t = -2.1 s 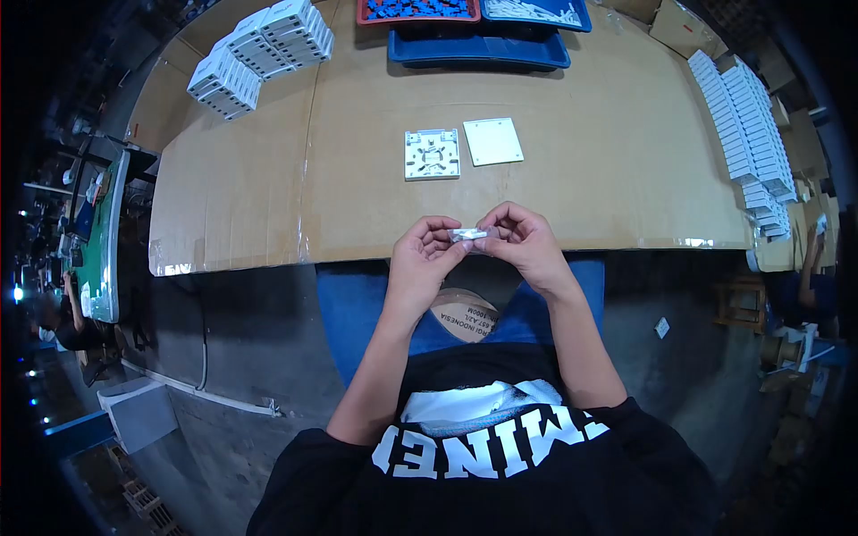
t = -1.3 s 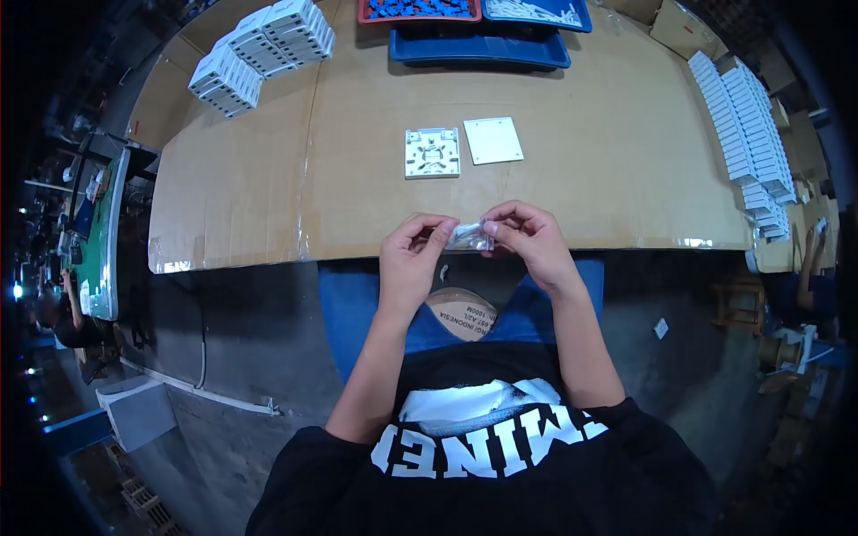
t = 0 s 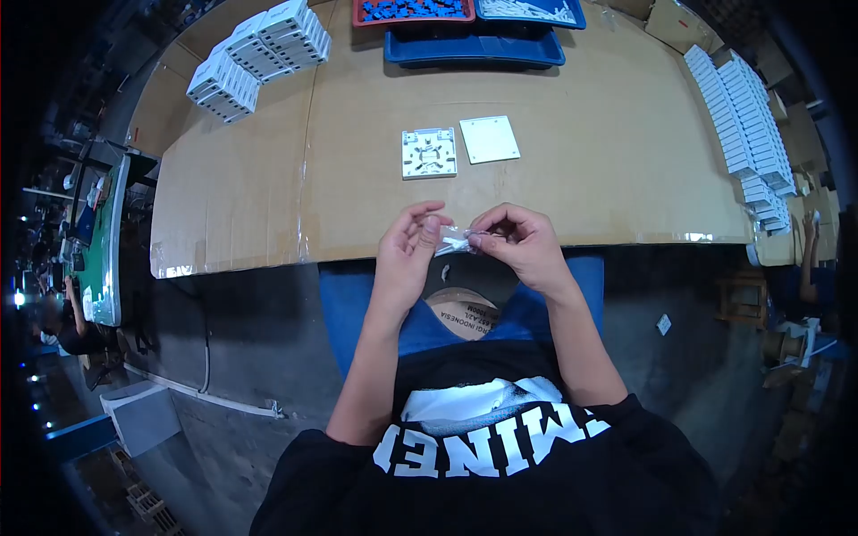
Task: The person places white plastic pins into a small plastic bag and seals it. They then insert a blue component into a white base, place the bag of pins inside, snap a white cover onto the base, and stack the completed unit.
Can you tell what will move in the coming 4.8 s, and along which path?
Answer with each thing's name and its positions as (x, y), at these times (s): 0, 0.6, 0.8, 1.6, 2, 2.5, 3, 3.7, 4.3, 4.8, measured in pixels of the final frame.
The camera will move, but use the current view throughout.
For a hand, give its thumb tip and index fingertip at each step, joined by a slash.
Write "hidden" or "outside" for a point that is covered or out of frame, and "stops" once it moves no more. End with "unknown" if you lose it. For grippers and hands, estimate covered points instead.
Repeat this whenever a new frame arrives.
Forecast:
small clear plastic bag of white pins: (454, 241) (465, 245) (456, 247) (430, 158) (432, 160) (429, 160) (427, 160) (426, 154) stops
white square plastic base: (429, 153) (429, 153) (429, 153) (429, 153) (425, 155) (420, 155) (421, 151) (421, 143) stops
left hand: (430, 211)/(440, 205) (458, 247)/(463, 241) (457, 257)/(456, 243) (417, 162)/(416, 153) (419, 185)/(420, 161) (418, 183)/(414, 162) (418, 183)/(413, 163) (418, 181)/(415, 160) (409, 181)/(400, 129) (409, 181)/(399, 132)
right hand: (476, 238)/(475, 233) (485, 244)/(475, 242) (483, 247)/(474, 242) (451, 158)/(448, 151) (448, 159)/(447, 157) (451, 158)/(451, 156) (449, 163)/(441, 158) (450, 157)/(443, 152) (374, 1)/outside outside

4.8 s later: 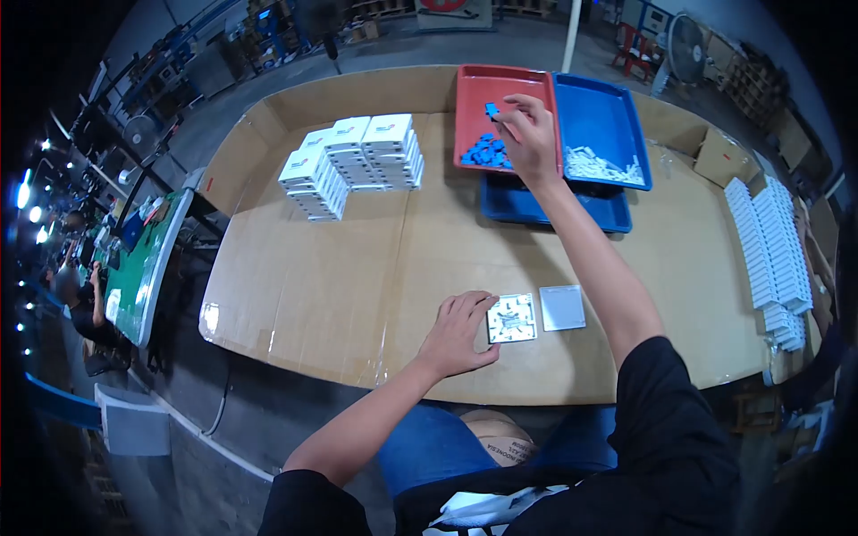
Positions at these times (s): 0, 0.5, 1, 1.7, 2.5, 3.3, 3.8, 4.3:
white square plastic base: (511, 318) (522, 332) (521, 330) (519, 328) (510, 329) (513, 327) (522, 335) (509, 362)
flat white square cover: (562, 307) (562, 307) (562, 307) (562, 307) (562, 307) (561, 309) (571, 324) (592, 341)
small blue plastic component: (492, 110) (620, 199) (552, 293) (532, 309) (499, 311) (503, 307) (508, 311) (512, 351)
left hand: (494, 345)/(495, 302) (502, 357)/(504, 313) (502, 353)/(495, 305) (500, 352)/(493, 305) (500, 351)/(493, 305) (502, 350)/(492, 298) (531, 359)/(504, 311) (502, 361)/(481, 325)
right hand: (498, 126)/(498, 119) (612, 215)/(630, 226) (562, 298)/(553, 285) (535, 318)/(535, 296) (508, 322)/(505, 310) (568, 321)/(567, 298) (580, 335)/(578, 326) (596, 338)/(605, 320)

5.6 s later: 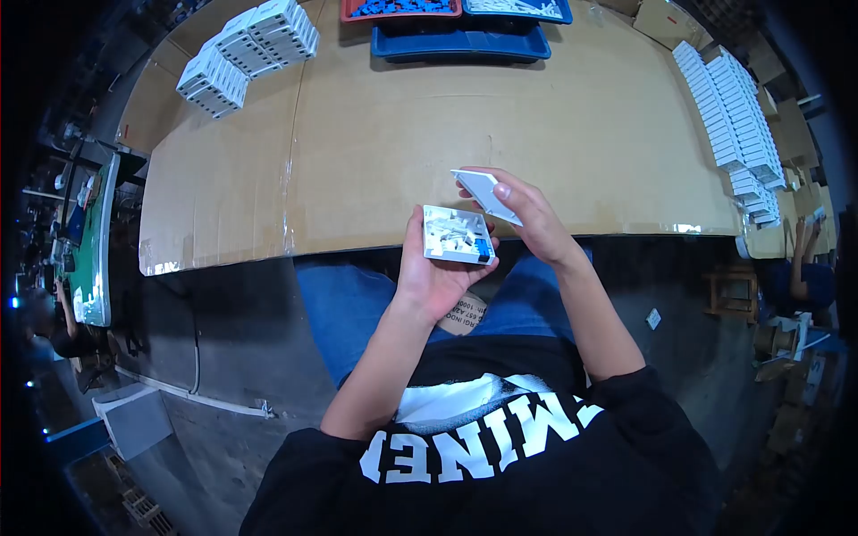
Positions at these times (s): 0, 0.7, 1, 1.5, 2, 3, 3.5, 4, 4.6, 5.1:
white square plastic base: (456, 234) (457, 243) (456, 244) (456, 243) (456, 243) (456, 268) (485, 247) (485, 255) (488, 220) (497, 235)
flat white square cover: (487, 196) (456, 221) (452, 221) (451, 216) (449, 216) (467, 265) (492, 264) (490, 264) (490, 237) (500, 251)
left hand: (417, 209)/(473, 210) (421, 211)/(467, 202) (422, 210)/(466, 204) (425, 208)/(464, 205) (423, 206)/(463, 206) (427, 223)/(480, 222) (490, 273)/(490, 227) (487, 274)/(491, 229) (464, 249)/(441, 195) (484, 265)/(478, 219)
right hand: (495, 185)/(464, 171) (463, 225)/(441, 209) (455, 229)/(437, 210) (448, 212)/(443, 222) (447, 217)/(440, 218) (465, 315)/(448, 241) (516, 263)/(500, 220) (510, 272)/(500, 235) (505, 253)/(510, 212) (512, 255)/(510, 217)

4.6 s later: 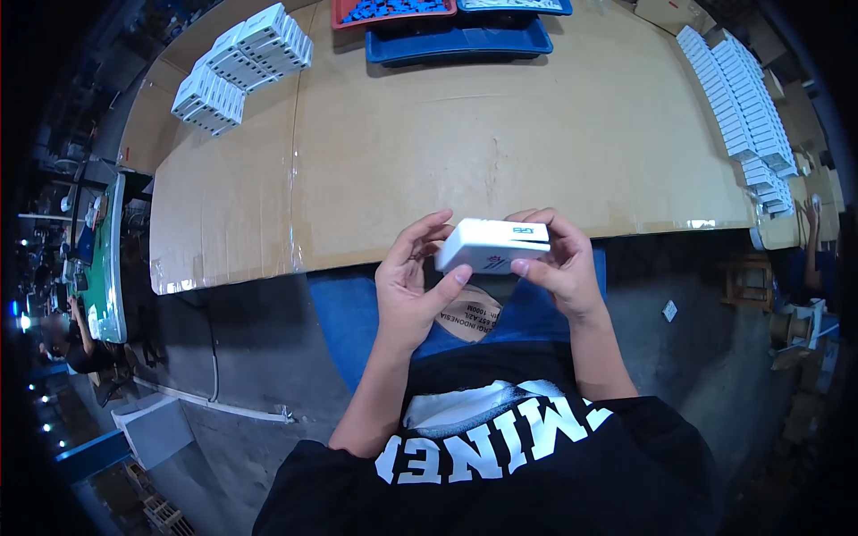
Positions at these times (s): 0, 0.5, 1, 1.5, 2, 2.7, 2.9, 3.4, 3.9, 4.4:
white square plastic base: (493, 237) (502, 253) (508, 272) (505, 271) (503, 265) (491, 242) (488, 226) (475, 232) (486, 245) (477, 227)
flat white square cover: (495, 259) (505, 273) (510, 288) (507, 286) (504, 275) (492, 263) (491, 246) (477, 245) (487, 260) (481, 243)
left hand: (469, 269)/(444, 213) (490, 286)/(483, 238) (493, 303)/(493, 260) (490, 300)/(488, 261) (492, 288)/(490, 246) (476, 265)/(471, 240) (478, 255)/(469, 226) (462, 243)/(467, 228) (471, 244)/(477, 237) (471, 242)/(472, 225)
right hand: (512, 271)/(516, 227) (520, 274)/(516, 233) (523, 299)/(521, 255) (520, 298)/(518, 256) (518, 287)/(517, 247) (513, 270)/(514, 235) (510, 241)/(514, 203) (500, 254)/(499, 222) (505, 243)/(497, 231) (507, 241)/(522, 208)

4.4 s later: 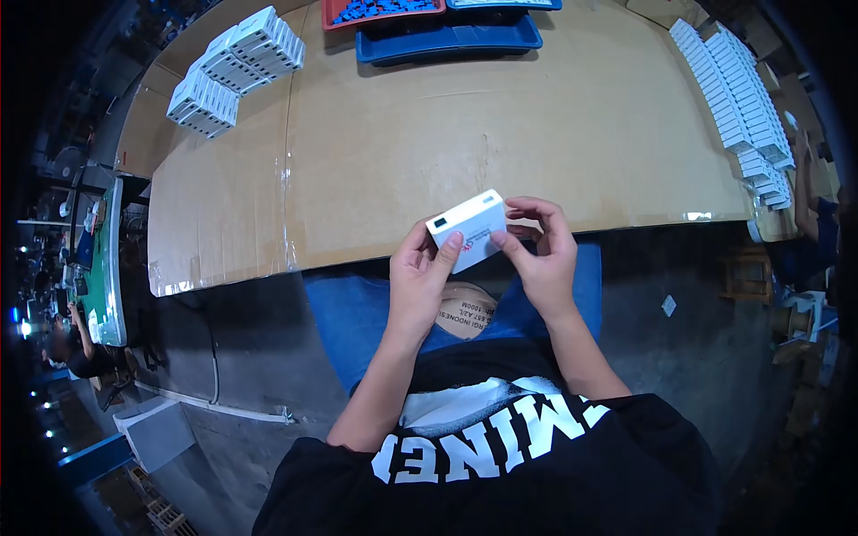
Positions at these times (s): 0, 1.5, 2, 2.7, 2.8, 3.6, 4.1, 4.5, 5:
white square plastic base: (465, 221) (661, 159) (742, 161) (741, 153) (742, 152) hidden hidden hidden hidden
flat white square cover: (469, 237) (663, 165) (741, 166) (741, 157) (742, 156) hidden hidden hidden hidden
left hand: (459, 237)/(461, 220) (509, 227)/(507, 200) (504, 191)/(496, 177) (501, 194)/(498, 184) (501, 195)/(498, 184) (490, 199)/(487, 187) (307, 199)/(301, 190) (243, 219)/(228, 212) (247, 221)/(233, 214)
right hand: (496, 235)/(511, 201) (652, 168)/(677, 151) (733, 156)/(753, 170) (730, 144)/(742, 157) (730, 145)/(741, 157) (650, 218)/(651, 204) (474, 233)/(464, 212) (276, 49)/(273, 35) (217, 58)/(215, 37)

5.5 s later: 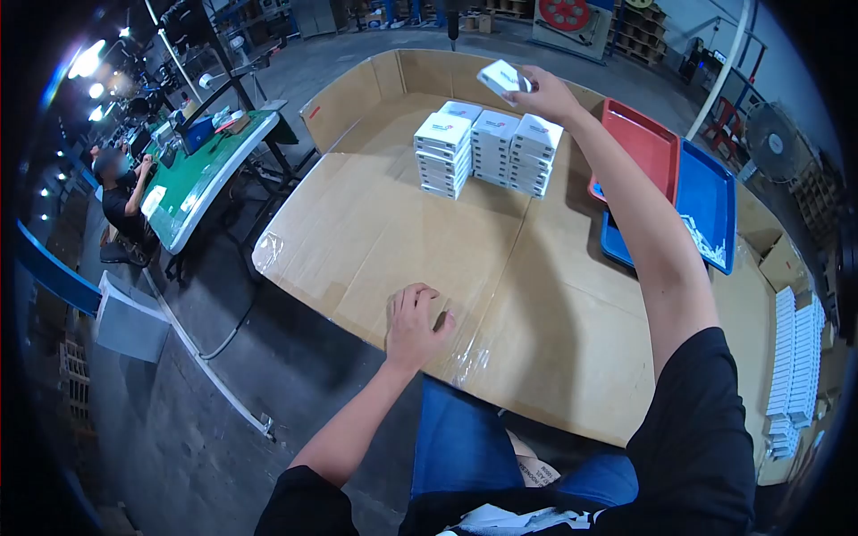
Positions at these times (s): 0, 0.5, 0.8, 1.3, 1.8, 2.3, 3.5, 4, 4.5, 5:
white square plastic box with logo: (504, 80) (629, 158) (681, 319) (641, 395) (628, 446) (615, 443) (605, 437) (601, 432) (594, 422) (594, 431)
left hand: (445, 316)/(436, 298) (449, 316)/(440, 299) (455, 323)/(455, 308) (647, 389)/(651, 393) (638, 436)/(642, 435) (627, 431)/(630, 430) (614, 430)/(617, 428) (608, 424)/(613, 423) (610, 430)/(602, 396) (611, 439)/(605, 402)
right hand: (505, 100)/(521, 72) (652, 218)/(658, 144) (682, 375)/(733, 297) (662, 418)/(673, 395) (628, 473)/(655, 426) (615, 475)/(638, 426) (617, 469)/(629, 426) (617, 462)/(622, 420) (603, 453)/(613, 422) (605, 456)/(616, 429)

